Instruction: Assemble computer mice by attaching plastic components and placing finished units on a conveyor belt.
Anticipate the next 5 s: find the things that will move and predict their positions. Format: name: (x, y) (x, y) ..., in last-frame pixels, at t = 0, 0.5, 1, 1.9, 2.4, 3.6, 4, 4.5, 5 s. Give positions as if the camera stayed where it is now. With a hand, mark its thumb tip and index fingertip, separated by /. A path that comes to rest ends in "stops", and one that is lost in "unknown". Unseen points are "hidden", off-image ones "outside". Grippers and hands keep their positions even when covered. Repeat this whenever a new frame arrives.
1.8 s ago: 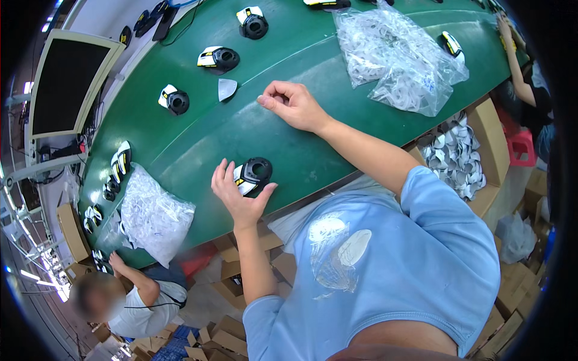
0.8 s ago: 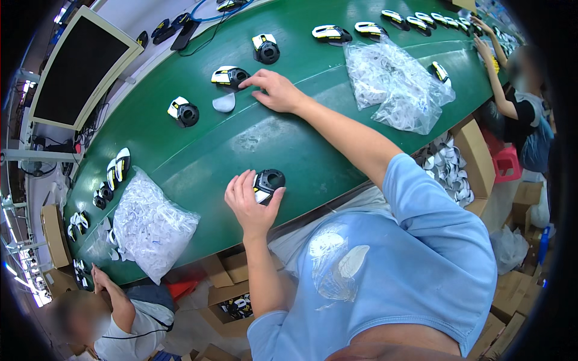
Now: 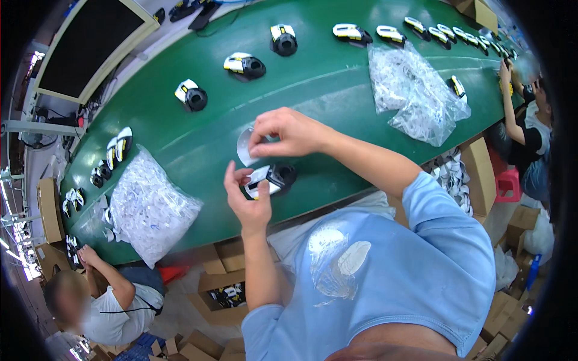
black, white and yellow mouse: (271, 179) (268, 179) (268, 179) (260, 185) (261, 184) (268, 183) (266, 187) (176, 115) (177, 104)
white mouse palm cover: (247, 145) (284, 166) (319, 195) (277, 176) (278, 173) (279, 176) (274, 176) (177, 107) (180, 94)
black, white and yellow mouse: (244, 65) (244, 65) (244, 65) (244, 65) (244, 65) (244, 65) (244, 65) (244, 65) (242, 120)
left hand: (263, 177)/(235, 161) (268, 173)/(272, 176) (308, 189)/(320, 204) (280, 189)/(255, 169) (280, 187)/(256, 166) (293, 180)/(268, 160) (287, 177)/(260, 161) (202, 113)/(177, 108) (258, 110)/(244, 105)
right hand: (254, 150)/(254, 144) (297, 197)/(280, 160) (317, 208)/(304, 191) (288, 182)/(271, 165) (291, 182)/(272, 162) (218, 161)/(201, 135) (199, 132)/(189, 113) (330, 162)/(326, 153) (414, 76)/(413, 73)

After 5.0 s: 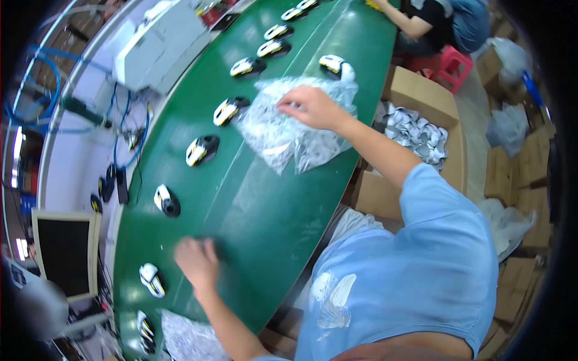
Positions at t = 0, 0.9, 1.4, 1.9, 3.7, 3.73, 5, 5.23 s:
black, white and yellow mouse: (207, 250) (256, 238) (259, 242) (254, 242) (262, 242) (263, 244) (269, 243) (271, 240)
white mouse palm cover: hidden hidden hidden hidden (260, 226) (263, 230) (270, 231) (271, 230)
small clear plastic insert: hidden (256, 225) (254, 238) hidden hidden hidden hidden hidden
left hand: (209, 240)/(198, 243) (268, 236)/(240, 231) (270, 238)/(242, 231) (266, 242)/(243, 231) (272, 244)/(243, 239) (272, 245)/(244, 240) (276, 247)/(249, 239) (278, 245)/(251, 236)
right hand: (282, 110)/(280, 106) (263, 225)/(258, 221) (262, 237)/(258, 233) (272, 247)/(257, 240) (267, 230)/(252, 226) (269, 231)/(254, 226) (281, 239)/(257, 234) (279, 234)/(261, 231)

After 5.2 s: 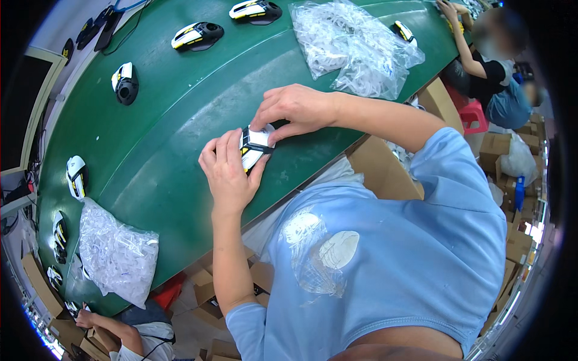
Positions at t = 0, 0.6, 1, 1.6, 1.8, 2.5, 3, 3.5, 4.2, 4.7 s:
black, white and yellow mouse: (255, 147) (255, 146) (248, 144) (122, 122) stops
white mouse palm cover: (261, 135) (259, 135) (253, 134) (126, 107) stops
black, white and yellow mouse: (198, 36) (198, 36) (198, 36) (194, 52) (193, 64) (258, 144) (261, 143) (261, 144) (245, 165) (245, 152)
small clear plastic insert: hidden hidden hidden hidden hidden hidden hidden (342, 29) (235, 141) (246, 168)
left hand: (263, 156)/(240, 129) (265, 148)/(237, 128) (259, 148)/(230, 129) (203, 57)/(177, 43) (214, 67)/(182, 68) (275, 152)/(242, 136) (277, 151)/(245, 134) (278, 152)/(245, 135) (261, 161)/(233, 151) (245, 166)/(237, 156)
right hand: (275, 142)/(256, 128) (203, 134)/(183, 114) (164, 69)/(152, 45) (342, 50)/(341, 45) (353, 37)/(350, 32) (335, 36)/(333, 28) (338, 40)/(336, 32) (344, 32)/(338, 27) (258, 142)/(237, 138) (262, 166)/(250, 160)

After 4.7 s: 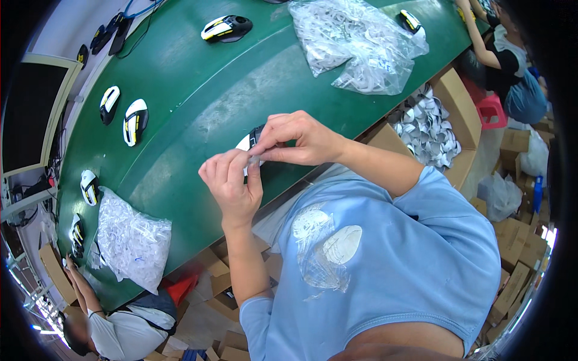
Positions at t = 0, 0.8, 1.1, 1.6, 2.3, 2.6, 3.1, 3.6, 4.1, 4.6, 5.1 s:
black, white and yellow mouse: (252, 144) (260, 143) (242, 152) (235, 153) (258, 146) (261, 142) (252, 148) (251, 149) (254, 147) (254, 147) (124, 125)
white mouse palm cover: hidden hidden hidden hidden (428, 110) (410, 111) (268, 133) (244, 142) (251, 151) (249, 153) (131, 111)
small clear plastic insert: (252, 160) (259, 146) hidden hidden hidden hidden hidden hidden hidden hidden hidden
left hand: (252, 158)/(244, 148) (267, 154)/(251, 131) (249, 156)/(230, 135) (241, 155)/(223, 134) (273, 150)/(250, 128) (277, 148)/(254, 126) (263, 154)/(240, 131) (264, 153)/(232, 130) (270, 147)/(239, 128) (270, 144)/(237, 129) (183, 87)/(158, 70)
right hand: (267, 157)/(255, 151) (279, 161)/(261, 149) (301, 161)/(295, 150) (389, 144)/(393, 135) (426, 113)/(433, 111) (435, 104)/(440, 106) (256, 128)/(267, 126) (267, 144)/(252, 129) (269, 144)/(253, 131) (170, 132)/(158, 109) (356, 30)/(353, 27)

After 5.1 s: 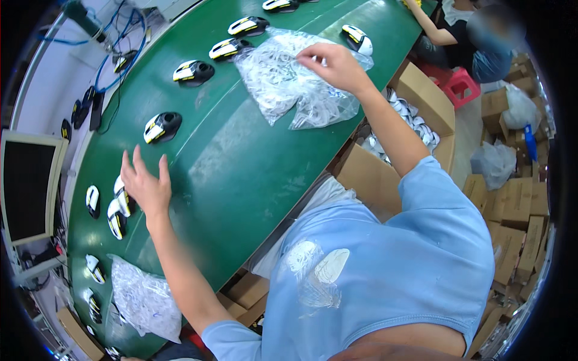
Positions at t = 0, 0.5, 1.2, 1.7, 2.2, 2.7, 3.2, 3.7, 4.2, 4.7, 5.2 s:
black, white and yellow mouse: (163, 126) (159, 133) (224, 204) (221, 200) (221, 200) (232, 199) (224, 202) (224, 199) (234, 199) (236, 206) (238, 204)
white mouse palm cover: hidden hidden hidden hidden hidden hidden hidden (385, 138) (305, 143) (230, 199) (235, 196)
small clear plastic insert: hidden hidden (231, 198) (227, 212) (228, 207) (235, 196) hidden hidden hidden hidden hidden
left hand: (160, 157)/(135, 145) (166, 137)/(146, 124) (238, 205)/(214, 196) (222, 216)/(226, 205) (231, 214)/(228, 206) (247, 200)/(227, 184) (227, 205)/(210, 192) (224, 203)/(204, 190) (241, 206)/(215, 191) (250, 204)/(223, 191) (253, 204)/(222, 189)
right hand: (298, 65)/(296, 61) (282, 77)/(277, 70) (235, 193)/(230, 189) (240, 213)/(224, 216) (241, 202)/(235, 197) (244, 196)/(240, 191) (279, 198)/(269, 191) (377, 142)/(378, 140) (302, 158)/(296, 151) (251, 194)/(238, 182) (259, 199)/(236, 186)

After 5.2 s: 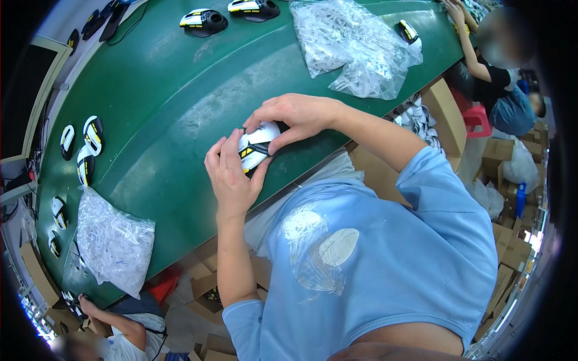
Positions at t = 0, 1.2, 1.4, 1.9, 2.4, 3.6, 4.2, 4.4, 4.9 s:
black, white and yellow mouse: (256, 148) (259, 144) (259, 143) (258, 144) (137, 114) (91, 111) (91, 111) (91, 111) hidden
white mouse palm cover: (264, 134) (265, 136) (264, 136) (265, 135) (139, 104) (94, 99) (94, 99) (94, 99) hidden
black, white and yellow mouse: (203, 22) (203, 22) (203, 22) (203, 22) (203, 22) (240, 124) (240, 144) (245, 145) (250, 144)
small clear plastic insert: hidden hidden hidden hidden hidden (317, 71) (239, 142) (242, 144) hidden
left hand: (263, 157)/(236, 128) (272, 153)/(244, 126) (276, 148)/(247, 123) (271, 142)/(238, 120) (151, 102)/(132, 94) (250, 133)/(215, 111) (252, 150)/(229, 126) (251, 155)/(231, 128) (229, 152)/(204, 129)
right hand: (274, 152)/(252, 130) (279, 143)/(262, 128) (279, 140)/(262, 127) (168, 121)/(152, 90) (362, 47)/(359, 41) (318, 66)/(323, 59) (254, 149)/(244, 139) (262, 155)/(245, 145) (358, 123)/(356, 114)

